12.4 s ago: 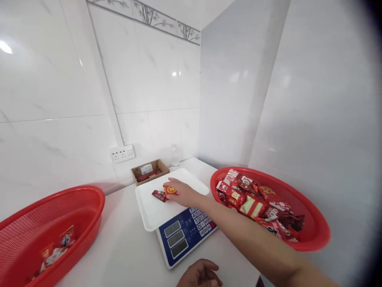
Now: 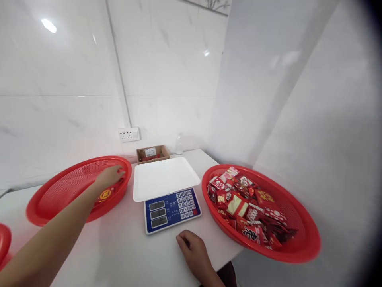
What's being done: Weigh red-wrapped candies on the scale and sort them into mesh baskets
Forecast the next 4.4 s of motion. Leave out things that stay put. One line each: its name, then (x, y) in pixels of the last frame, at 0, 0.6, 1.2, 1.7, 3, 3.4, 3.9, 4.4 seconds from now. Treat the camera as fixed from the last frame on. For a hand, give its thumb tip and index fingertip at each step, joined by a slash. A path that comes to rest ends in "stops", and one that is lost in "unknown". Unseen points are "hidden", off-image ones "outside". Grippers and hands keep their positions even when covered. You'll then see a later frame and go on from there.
dark red candy with white print: hidden hidden hidden hidden hidden (215, 190) (188, 173) (154, 177)
left hand: (127, 171)/(124, 171) (178, 236)/(181, 241) (178, 235)/(180, 237) (178, 237)/(180, 239) stops
right hand: (179, 236)/(180, 246) (197, 250)/(190, 248) (215, 206)/(206, 192) (232, 191)/(226, 187) (213, 197)/(220, 192) (217, 191)/(219, 195) (193, 171)/(191, 171) (218, 185)/(214, 179)

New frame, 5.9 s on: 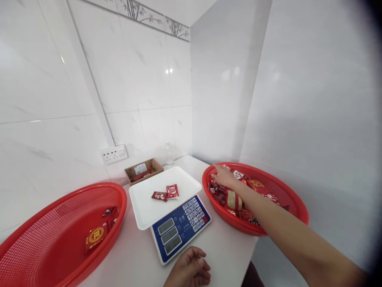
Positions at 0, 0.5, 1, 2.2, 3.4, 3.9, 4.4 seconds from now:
dark red packet with gold pattern: hidden (229, 171) (178, 181) (158, 201) stops
red candy with round white logo: hidden hidden hidden hidden hidden (221, 185) (196, 173)
right hand: (212, 175)/(211, 167) (229, 172)/(227, 170) (181, 181)/(175, 175) unknown

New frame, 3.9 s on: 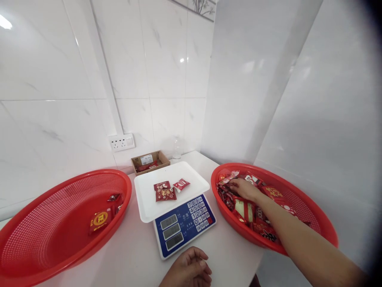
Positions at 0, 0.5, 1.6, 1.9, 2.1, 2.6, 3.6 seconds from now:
red candy with round white logo: (230, 186) (206, 171) (177, 199) stops
small orange-red candy: hidden hidden (198, 257) (199, 257) (199, 264) (173, 223) hidden
left hand: (205, 260)/(204, 260) (206, 265)/(205, 260) (206, 260)/(206, 265) (210, 271)/(211, 272) (210, 269)/(210, 281) (179, 221)/(181, 220) (185, 191)/(179, 183)
right hand: (230, 185)/(228, 184) (210, 174)/(206, 171) (198, 264)/(192, 243) (197, 253)/(192, 247) (199, 254)/(192, 255) (205, 255)/(198, 263) (204, 267)/(198, 280)

